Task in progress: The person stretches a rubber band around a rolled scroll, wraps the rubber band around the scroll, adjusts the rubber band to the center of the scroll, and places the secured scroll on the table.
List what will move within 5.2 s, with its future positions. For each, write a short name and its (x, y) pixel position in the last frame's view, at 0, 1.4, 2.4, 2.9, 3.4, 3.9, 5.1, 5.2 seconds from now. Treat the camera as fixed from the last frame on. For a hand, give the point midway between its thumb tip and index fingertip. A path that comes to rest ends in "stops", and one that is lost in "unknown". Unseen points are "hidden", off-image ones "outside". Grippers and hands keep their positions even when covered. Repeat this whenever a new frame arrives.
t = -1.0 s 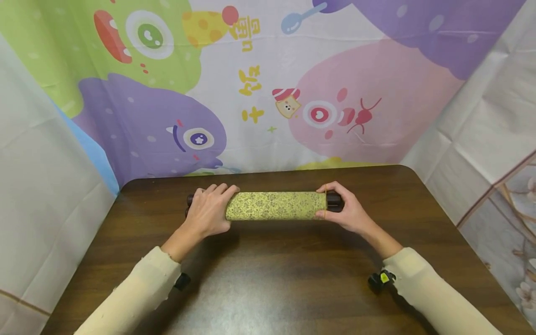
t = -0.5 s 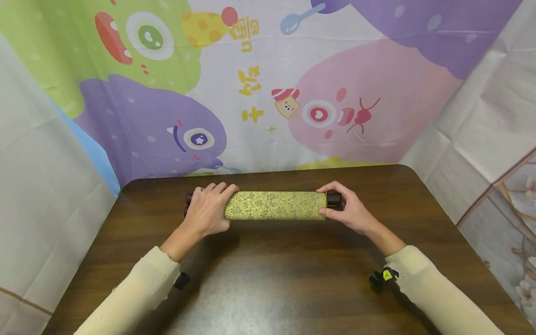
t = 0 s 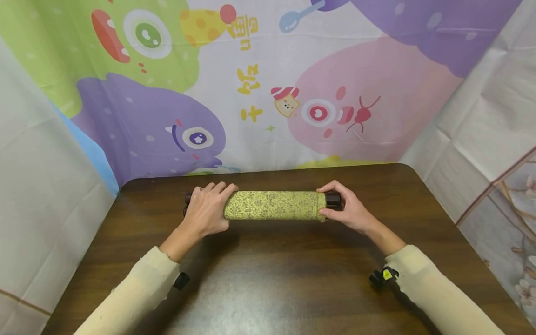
rolled green patterned scroll with dark ends: (264, 206) (251, 201) (251, 196) (250, 194) (251, 197) (254, 199) (261, 202) (261, 203)
thin yellow rubber band: (317, 205) (303, 195) (302, 181) (299, 176) (300, 180) (304, 182) (312, 190) (312, 189)
left hand: (230, 201) (218, 199) (222, 203) (224, 206) (224, 208) (226, 209) (231, 211) (231, 211)
right hand: (314, 201) (321, 194) (324, 194) (322, 194) (318, 196) (315, 198) (310, 207) (310, 207)

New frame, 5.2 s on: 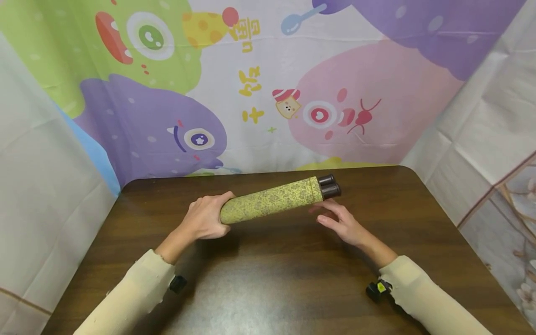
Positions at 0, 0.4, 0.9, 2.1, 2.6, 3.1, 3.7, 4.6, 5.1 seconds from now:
rolled green patterned scroll with dark ends: (261, 204) (258, 201) (250, 191) (246, 191) (246, 192) (246, 195) (248, 196) (251, 198) (249, 188)
thin yellow rubber band: (312, 191) (309, 189) (304, 184) (298, 188) (299, 189) (298, 193) (300, 195) (304, 199) (308, 186)
left hand: (231, 212) (229, 210) (225, 203) (221, 204) (220, 205) (219, 207) (221, 207) (223, 208) (222, 200)
right hand: (311, 209) (309, 208) (306, 209) (300, 225) (302, 222) (304, 224) (301, 225) (306, 227) (312, 213)

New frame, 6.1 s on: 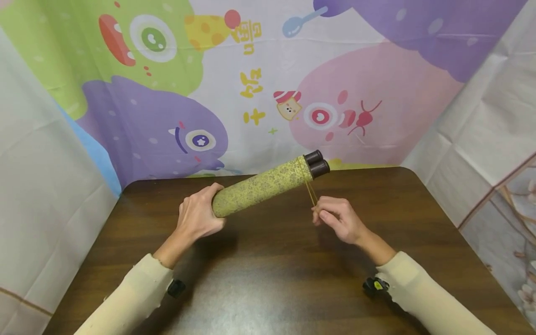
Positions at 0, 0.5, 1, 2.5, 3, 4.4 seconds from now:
thin yellow rubber band: (310, 188) (310, 190) (313, 194) (314, 200) (314, 190) (306, 202)
right hand: (313, 215) (311, 206) (311, 207) (303, 219) (316, 223) (330, 212)

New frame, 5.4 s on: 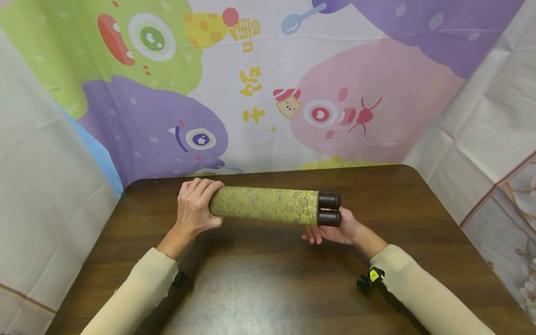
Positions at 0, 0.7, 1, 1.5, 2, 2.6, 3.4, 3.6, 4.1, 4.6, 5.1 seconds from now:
rolled green patterned scroll with dark ends: (254, 204) (253, 215) (254, 216) (251, 218) (246, 216) (244, 213) (244, 208) (244, 207) (246, 208) stops
thin yellow rubber band: (307, 216) (312, 232) (312, 236) (313, 237) (310, 235) (307, 230) (309, 221) (310, 220) (318, 220) stops
left hand: (221, 195) (218, 194) (219, 193) (218, 194) (215, 194) (216, 192) (212, 187) (211, 187) (213, 189) stops
right hand: (313, 217) (309, 219) (310, 223) (310, 225) (311, 225) (307, 223) (303, 215) stops

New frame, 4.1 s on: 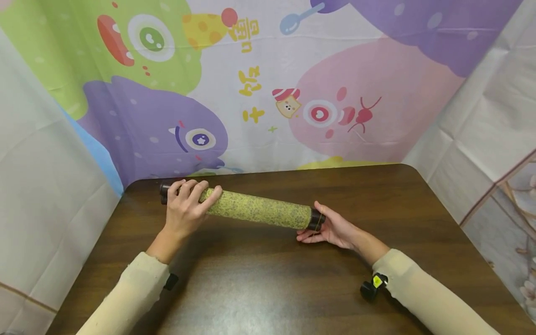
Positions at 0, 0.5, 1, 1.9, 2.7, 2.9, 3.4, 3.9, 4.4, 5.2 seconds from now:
thin yellow rubber band: (317, 220) (317, 222) (316, 222) (316, 225) (312, 216) (314, 218) (316, 218) (314, 209) (316, 202) (310, 187)
left hand: (213, 189) (215, 190) (216, 191) (216, 192) (211, 193) (211, 194) (216, 196) (216, 197) (218, 199) (218, 204)
right hand: (301, 208) (300, 209) (302, 211) (303, 211) (319, 205) (319, 205) (317, 205) (317, 203) (318, 200) (320, 200)

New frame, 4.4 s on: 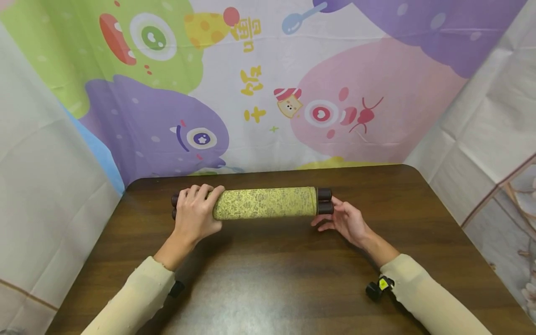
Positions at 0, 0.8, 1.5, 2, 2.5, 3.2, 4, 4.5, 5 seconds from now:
thin yellow rubber band: (317, 202) (311, 187) (311, 192) (313, 196) (317, 202) (317, 201) (310, 195) stops
left hand: (219, 198) (219, 203) (219, 205) (221, 207) (223, 208) (223, 214) stops
right hand: (319, 201) (321, 200) (323, 190) (316, 196) (314, 201) (314, 202) (311, 204) (310, 206) (310, 208)

